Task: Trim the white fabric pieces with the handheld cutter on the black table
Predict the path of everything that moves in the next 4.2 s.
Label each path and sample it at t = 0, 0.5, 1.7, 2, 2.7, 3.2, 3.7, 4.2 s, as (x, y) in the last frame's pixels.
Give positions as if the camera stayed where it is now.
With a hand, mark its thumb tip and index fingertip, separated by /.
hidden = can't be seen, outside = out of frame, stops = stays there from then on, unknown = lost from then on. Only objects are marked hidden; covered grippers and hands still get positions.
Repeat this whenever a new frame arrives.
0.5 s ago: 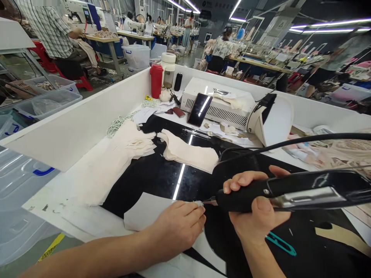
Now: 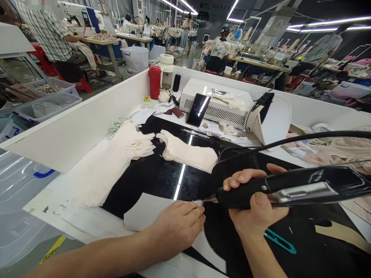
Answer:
black handheld electric cutter: (293, 188) (287, 190) (284, 187) (287, 187) (283, 186) (281, 186) (274, 187) (325, 232)
white fabric piece: (165, 212) (165, 212) (164, 213) (163, 213) (163, 213) (163, 213) (162, 214) (164, 205)
left hand: (204, 223)/(205, 216) (202, 223)/(206, 217) (199, 222)/(202, 212) (199, 222)/(201, 212) (199, 223)/(201, 212) (199, 223)/(201, 212) (199, 223)/(201, 212) (184, 212)/(191, 204)
right hand: (253, 188)/(270, 167) (249, 189)/(266, 168) (248, 188)/(263, 168) (249, 188)/(265, 169) (244, 185)/(259, 170) (242, 186)/(256, 170) (236, 186)/(251, 171) (298, 235)/(303, 202)

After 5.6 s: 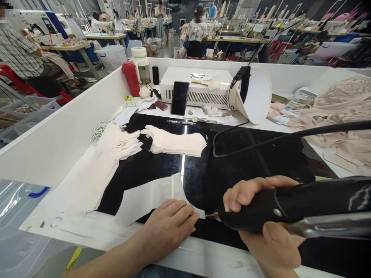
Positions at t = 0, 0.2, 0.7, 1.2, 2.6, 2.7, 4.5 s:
black handheld electric cutter: (301, 210) (298, 212) (297, 219) (275, 200) (276, 211) (273, 212) (285, 170)
white fabric piece: (159, 197) (159, 197) (160, 198) (160, 198) (160, 198) (160, 198) (173, 200)
left hand: (196, 225)/(199, 214) (195, 224)/(199, 214) (188, 225)/(192, 216) (189, 224)/(194, 217) (189, 224)/(193, 217) (189, 224)/(194, 218) (175, 212)/(185, 211)
right hand: (263, 217)/(268, 183) (256, 218)/(262, 187) (264, 227)/(270, 189) (243, 209)/(258, 176) (246, 216)/(258, 183) (243, 219)/(254, 185) (240, 173)/(254, 156)

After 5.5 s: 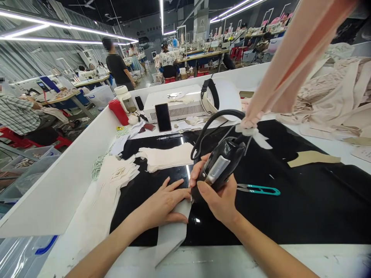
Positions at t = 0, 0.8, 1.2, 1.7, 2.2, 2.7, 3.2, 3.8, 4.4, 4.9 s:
black handheld electric cutter: (219, 168) (222, 177) (219, 180) (230, 171) (227, 174) (238, 187) (228, 176) (204, 154) (209, 158) (214, 159)
left hand: (186, 224)/(193, 200) (189, 227)/(198, 195) (189, 228)/(200, 195) (179, 228)/(185, 223) (173, 206)/(182, 199) (176, 206)/(183, 199) (177, 206)/(184, 199) (180, 206)/(186, 200) (179, 207)/(187, 203) (180, 209)/(188, 204)
right hand: (195, 178)/(203, 164) (195, 191)/(203, 170) (194, 193)/(200, 174) (202, 189)/(208, 166) (200, 193)/(205, 169) (213, 203)/(216, 176) (206, 189)/(212, 165) (184, 165)/(193, 150) (187, 170)/(197, 154) (190, 172)/(199, 154)

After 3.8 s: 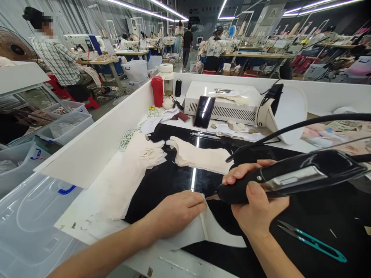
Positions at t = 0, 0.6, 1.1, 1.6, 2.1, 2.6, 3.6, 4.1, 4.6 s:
black handheld electric cutter: (287, 178) (300, 186) (306, 190) (304, 195) (299, 197) (307, 207) outside (354, 242) (337, 227)
white fabric piece: (191, 230) (191, 230) (192, 229) (192, 227) (192, 227) (192, 227) (182, 213) stops
left hand: (200, 209)/(206, 206) (200, 211)/(207, 209) (198, 213)/(207, 211) (200, 216)/(209, 218) (200, 222)/(209, 220) (199, 225)/(208, 222) (209, 239)/(218, 234) (211, 240)/(221, 234) (213, 235)/(221, 233)
right hand: (246, 178)/(260, 164) (253, 187)/(266, 171) (256, 190)/(271, 173) (257, 193)/(272, 177) (251, 196)/(266, 181) (258, 205)/(273, 188) (317, 259)/(331, 228) (286, 230)/(303, 208) (271, 217)/(289, 199)

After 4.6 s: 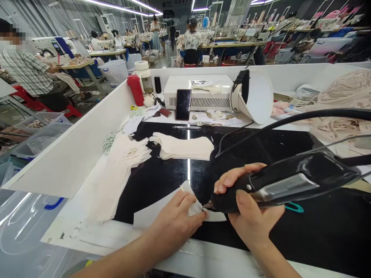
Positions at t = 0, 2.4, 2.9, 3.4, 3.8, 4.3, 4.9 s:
black handheld electric cutter: (281, 184) (311, 168) stops
white fabric piece: (172, 205) (189, 192) (168, 193) (176, 159) (185, 146) (185, 147) (181, 151)
left hand: (200, 217)/(208, 213) (180, 169)/(181, 161) (163, 165)/(164, 160) (158, 143)/(160, 140) (162, 135)/(167, 132) (167, 139)/(164, 139) (151, 145)/(154, 143)
right hand: (234, 187)/(247, 170) (184, 197)/(176, 179) (171, 177)/(169, 180) (180, 160)/(179, 160) (195, 136)/(197, 133) (195, 133)/(197, 131) (197, 141)/(197, 135)

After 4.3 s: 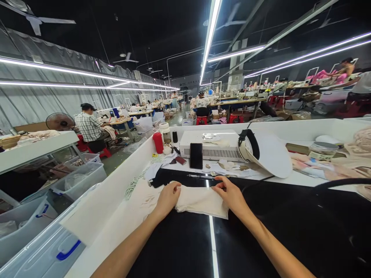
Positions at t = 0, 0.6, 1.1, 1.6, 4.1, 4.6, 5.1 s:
white fabric piece: hidden hidden (142, 214) (144, 216) (191, 247) (171, 239) (170, 242)
left hand: (183, 187)/(180, 186) (167, 191)/(170, 189) (146, 195)/(144, 195) (147, 191)/(144, 204) unknown
right hand: (211, 182)/(213, 180) (214, 192)/(214, 185) (201, 208)/(198, 203) (179, 239)/(178, 236) (207, 232)/(203, 230) (193, 264)/(199, 272) outside

